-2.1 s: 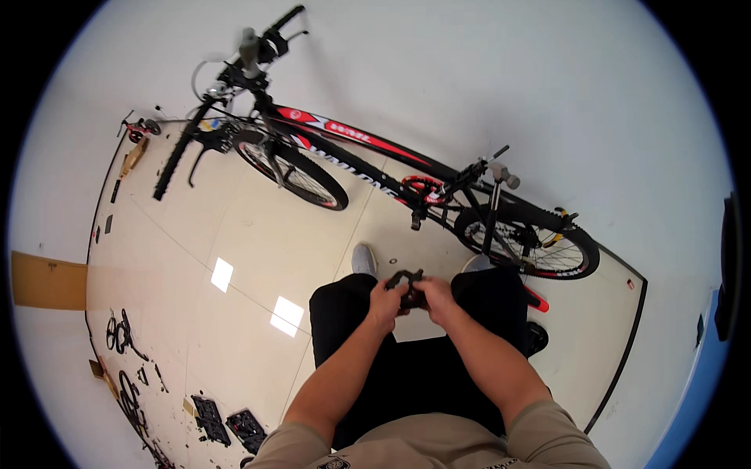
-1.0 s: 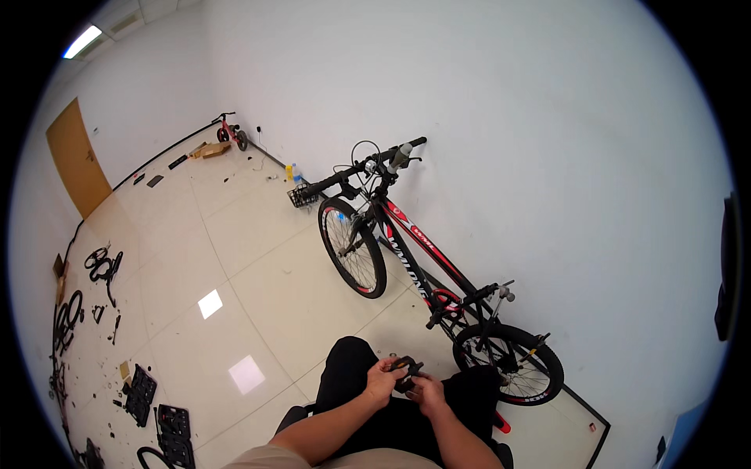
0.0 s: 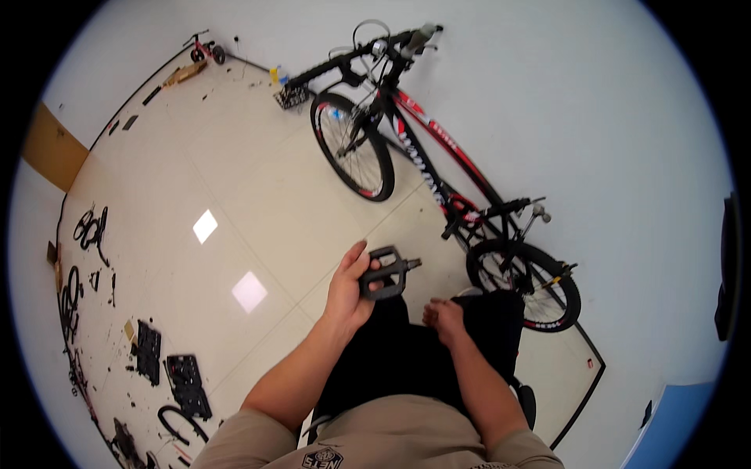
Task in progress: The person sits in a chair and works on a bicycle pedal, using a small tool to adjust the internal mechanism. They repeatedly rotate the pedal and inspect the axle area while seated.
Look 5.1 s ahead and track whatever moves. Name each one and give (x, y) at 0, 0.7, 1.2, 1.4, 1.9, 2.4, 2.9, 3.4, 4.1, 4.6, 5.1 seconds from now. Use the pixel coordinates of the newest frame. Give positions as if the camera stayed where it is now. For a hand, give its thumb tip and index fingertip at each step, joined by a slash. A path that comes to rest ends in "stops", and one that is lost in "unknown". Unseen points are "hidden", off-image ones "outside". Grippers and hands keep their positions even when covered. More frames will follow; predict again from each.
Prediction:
black bicycle pedal: (384, 273) (391, 278) (426, 289) (428, 294) (422, 298) (426, 300) (426, 303) (407, 290) (425, 305) (425, 308) (425, 295)
left hand: (364, 255)/(366, 243) (374, 254)/(382, 242) (412, 286)/(413, 271) (415, 294)/(416, 274) (411, 291)/(408, 280) (412, 292)/(408, 281) (414, 292)/(407, 282) (405, 282)/(404, 288) (417, 301)/(407, 283) (411, 308)/(414, 294) (407, 296)/(406, 288)
right hand: (430, 305)/(430, 301) (433, 292)/(424, 287) (451, 283)/(442, 282) (452, 282)/(443, 284) (432, 295)/(433, 291) (441, 295)/(439, 290) (446, 296)/(439, 294) (423, 319)/(420, 308) (433, 312)/(426, 313) (431, 317)/(437, 304) (446, 310)/(430, 310)

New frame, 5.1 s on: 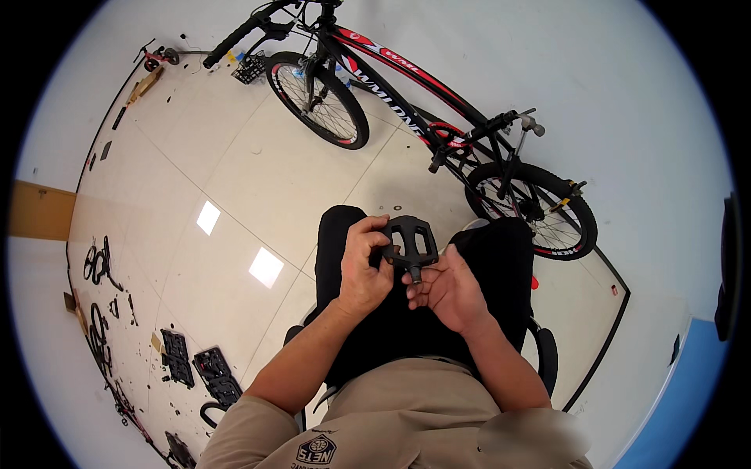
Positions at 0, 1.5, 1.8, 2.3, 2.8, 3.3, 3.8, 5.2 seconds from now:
left hand: (390, 246)/(384, 238) (398, 258)/(411, 236) (398, 260)/(410, 238) (401, 262)/(413, 242) (401, 261)/(411, 240) (401, 262)/(411, 239) stops
right hand: (436, 257)/(418, 259) (426, 267)/(424, 278) (429, 270)/(432, 272) (439, 261)/(440, 260) (439, 270)/(440, 263) (441, 269)/(440, 260) (434, 265)/(439, 257) (440, 264)/(440, 253)

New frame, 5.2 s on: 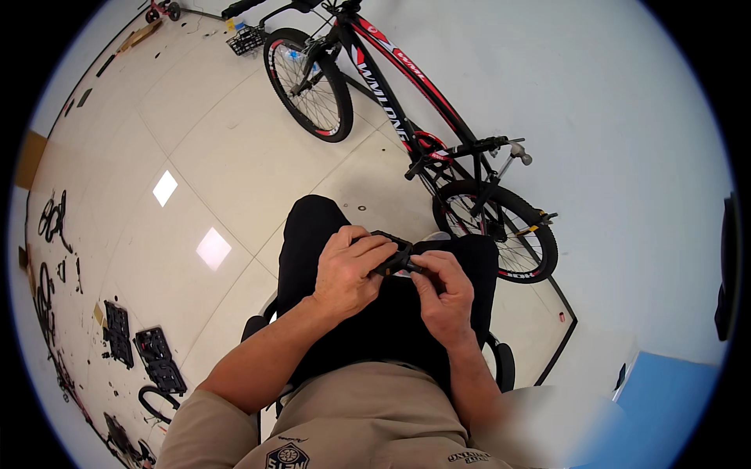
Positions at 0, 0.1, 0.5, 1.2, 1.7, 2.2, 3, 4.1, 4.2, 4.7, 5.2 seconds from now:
black bicycle pedal: (385, 254) (384, 254) (383, 254) (383, 254) (378, 253) (379, 255) (381, 244) (358, 232) stops
left hand: (377, 267)/(393, 246) (376, 267)/(391, 246) (375, 266)/(391, 247) (373, 266)/(388, 247) (367, 265)/(387, 245) (372, 263)/(374, 224) (368, 237)/(376, 231) (353, 230)/(353, 226) stops
right hand: (415, 271)/(418, 259) (412, 270)/(417, 259) (411, 270)/(415, 262) (410, 273)/(413, 262) (399, 270)/(404, 266) (405, 269)/(410, 255) (392, 269)/(392, 254) (460, 197)/(470, 197) (461, 196)/(463, 198) (471, 197)/(469, 203) (477, 195)/(474, 203)

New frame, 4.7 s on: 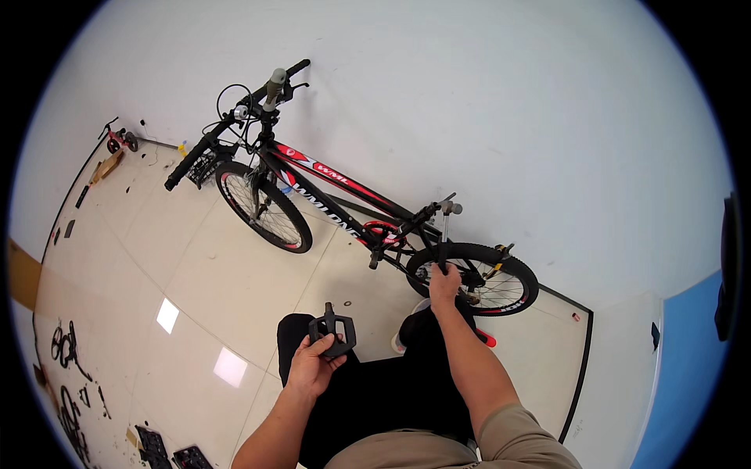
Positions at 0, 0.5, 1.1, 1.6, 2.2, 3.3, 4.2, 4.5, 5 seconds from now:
black bicycle pedal: (332, 335) (333, 335) (331, 336) (307, 319) (289, 320) (294, 320) (308, 322) (307, 326) (306, 329)
claw hammer with black grip: (446, 233) (449, 233) (472, 232) (397, 290) (362, 319) (342, 337) (382, 313) (430, 272) (454, 260)
left hand: (330, 336)/(328, 332) (332, 334)/(328, 334) (329, 336)/(324, 337) (301, 320)/(303, 317) (288, 319)/(300, 310) (278, 316)/(294, 321) (304, 319)/(311, 321) stops
right hand: (434, 263)/(436, 268) (439, 259)/(439, 267) (448, 246)/(445, 259) (396, 321)/(397, 329) (381, 351)/(380, 355) (368, 366)/(367, 359) (382, 340)/(385, 343) (428, 302)/(430, 294) (433, 284)/(433, 290)

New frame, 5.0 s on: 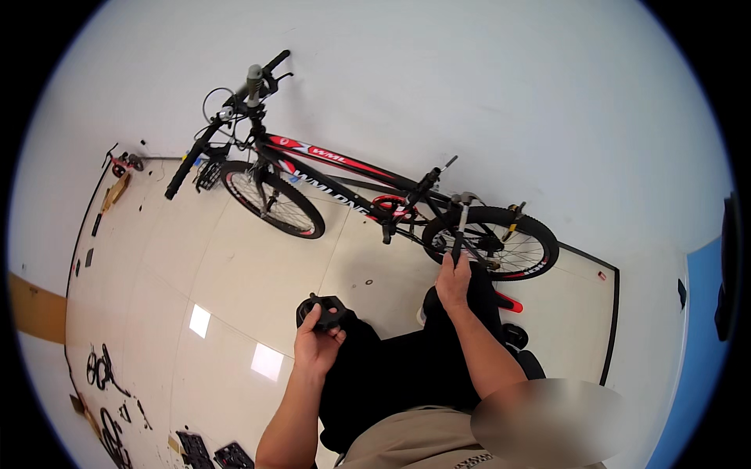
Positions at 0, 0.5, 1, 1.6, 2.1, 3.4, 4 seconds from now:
claw hammer with black grip: (462, 226) (458, 227) (455, 226) (450, 227) (518, 237) (469, 219) (463, 222)
right hand: (446, 254)/(447, 259) (446, 253)/(447, 259) (447, 253)/(447, 260) (442, 255)/(442, 258) (493, 259)/(491, 258) (462, 244)/(463, 243) (461, 244)/(462, 247)

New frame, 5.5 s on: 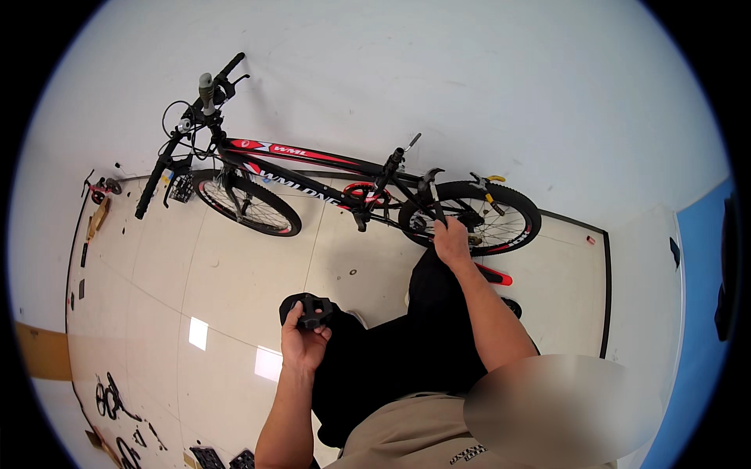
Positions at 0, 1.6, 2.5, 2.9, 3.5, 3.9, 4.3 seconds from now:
claw hammer with black grip: (437, 200) (427, 188) (432, 110) (429, 119) (396, 216) (382, 259) (383, 268)
left hand: (297, 303)/(303, 312) (313, 297)/(320, 303) (314, 299)/(320, 306) (313, 299)/(321, 306) (313, 299)/(323, 308) (301, 305)/(308, 311) (290, 309)/(302, 317)
right hand: (436, 222)/(439, 228) (433, 222)/(433, 222) (412, 154)/(413, 160) (415, 161)/(417, 173) (403, 249)/(408, 257) (380, 282)/(384, 291) (372, 288)/(375, 291)

